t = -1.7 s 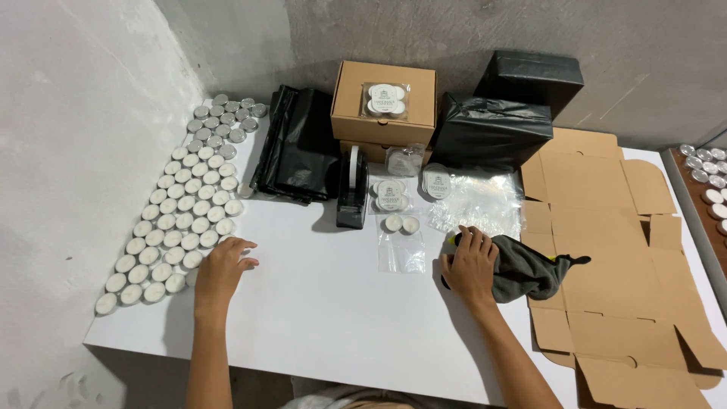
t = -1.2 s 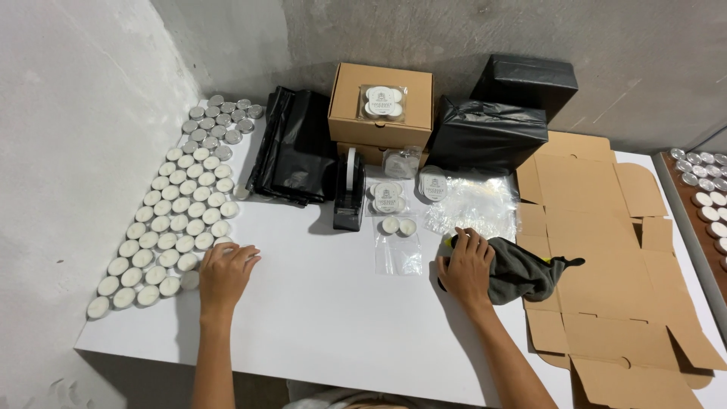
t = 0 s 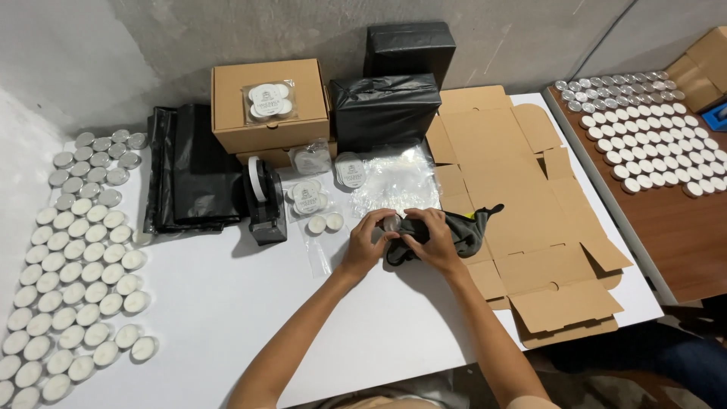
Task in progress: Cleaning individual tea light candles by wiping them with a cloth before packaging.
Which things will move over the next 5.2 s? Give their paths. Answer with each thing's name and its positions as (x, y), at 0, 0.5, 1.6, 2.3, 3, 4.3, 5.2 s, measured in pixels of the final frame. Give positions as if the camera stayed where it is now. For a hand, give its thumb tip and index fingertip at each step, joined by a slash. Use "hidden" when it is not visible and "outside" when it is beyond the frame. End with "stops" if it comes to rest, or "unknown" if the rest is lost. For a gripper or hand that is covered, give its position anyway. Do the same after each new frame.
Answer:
white tea light candle in metal cup: (391, 224) (386, 222) (380, 220) (370, 215) (395, 229) (383, 223) (389, 228)
left hand: (398, 231)/(393, 211) (393, 228)/(386, 214) (389, 224)/(379, 210) (377, 220)/(369, 207) (397, 233)/(391, 219) (390, 230)/(382, 214) (394, 236)/(385, 214)
right hand: (405, 235)/(404, 212) (392, 243)/(403, 205) (401, 234)/(401, 223) (410, 225)/(410, 223) (404, 225)/(401, 223) (395, 231)/(387, 227) (402, 219)/(391, 218)

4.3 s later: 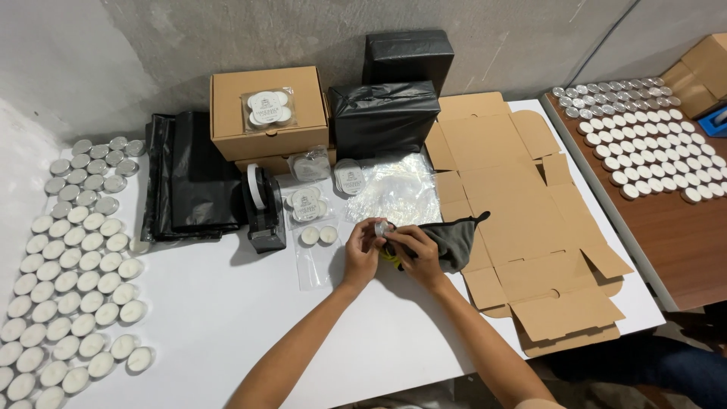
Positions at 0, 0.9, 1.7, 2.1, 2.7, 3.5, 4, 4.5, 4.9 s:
right hand: (393, 237)/(386, 232) (400, 224)/(390, 223) (396, 229)/(390, 223) (397, 226)/(391, 228) (393, 234)/(388, 237) (391, 233)/(393, 232) (400, 227)/(402, 218) (404, 223)/(399, 215) (397, 233)/(390, 229)

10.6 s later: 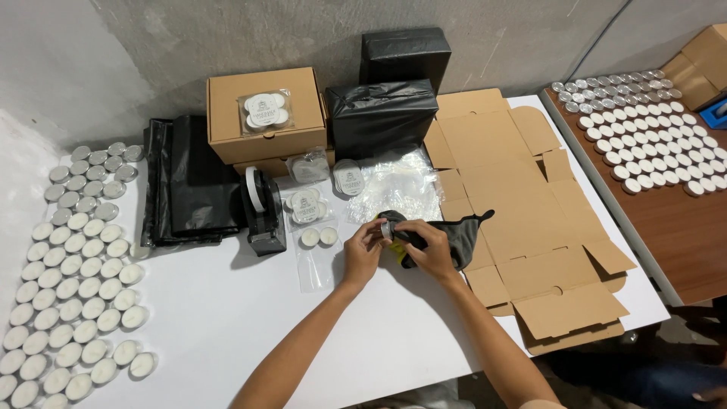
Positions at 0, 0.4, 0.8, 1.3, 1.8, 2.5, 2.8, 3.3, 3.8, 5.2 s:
left hand: (387, 237)/(384, 218) (388, 239)/(389, 220) (391, 244)/(394, 226) (388, 239)/(385, 221) (389, 238)/(390, 218) (388, 238)/(390, 216) (390, 241)/(391, 221) (396, 241)/(387, 223) (397, 239)/(389, 223) (400, 245)/(378, 234)
right hand: (402, 238)/(395, 228) (402, 237)/(391, 230) (407, 234)/(396, 230) (396, 249)/(389, 244) (403, 230)/(404, 224) (402, 236)/(402, 224) stops

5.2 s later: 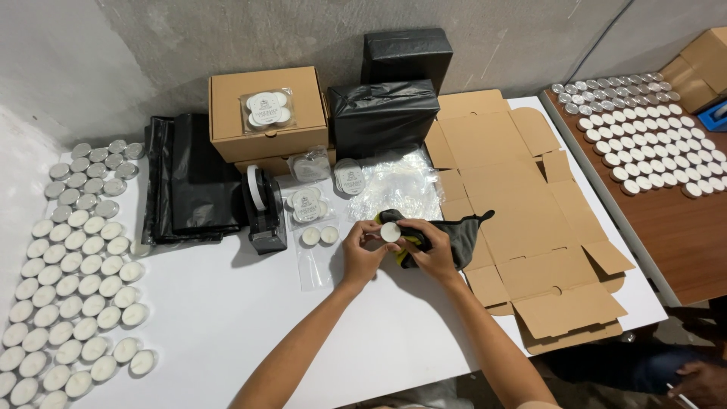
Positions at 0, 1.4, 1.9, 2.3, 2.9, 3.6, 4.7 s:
left hand: (401, 244)/(378, 233) (391, 236)/(384, 219) (388, 234)/(382, 218) (388, 232)/(386, 208) (388, 235)/(390, 214) (391, 234)/(391, 213) (396, 238)/(391, 219)
right hand: (397, 236)/(399, 221) (403, 226)/(399, 219) (392, 237)/(389, 229) (406, 225)/(407, 217) (402, 232)/(391, 228) (408, 221)/(404, 217) (408, 221)/(402, 218)

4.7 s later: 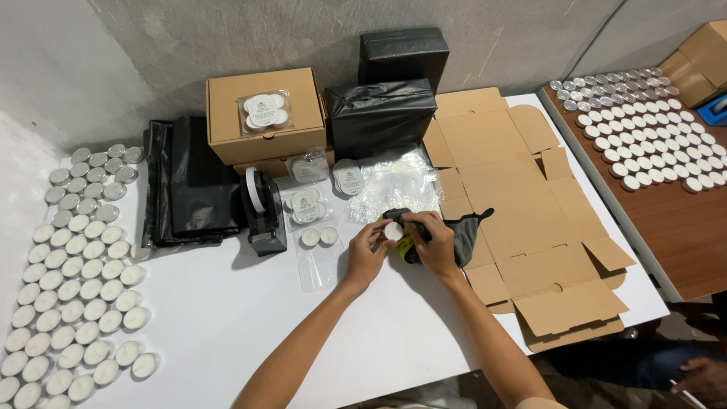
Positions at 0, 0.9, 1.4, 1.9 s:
right hand: (407, 221)/(401, 217) (395, 240)/(391, 228) (393, 240)/(392, 234) (402, 233)/(400, 220)

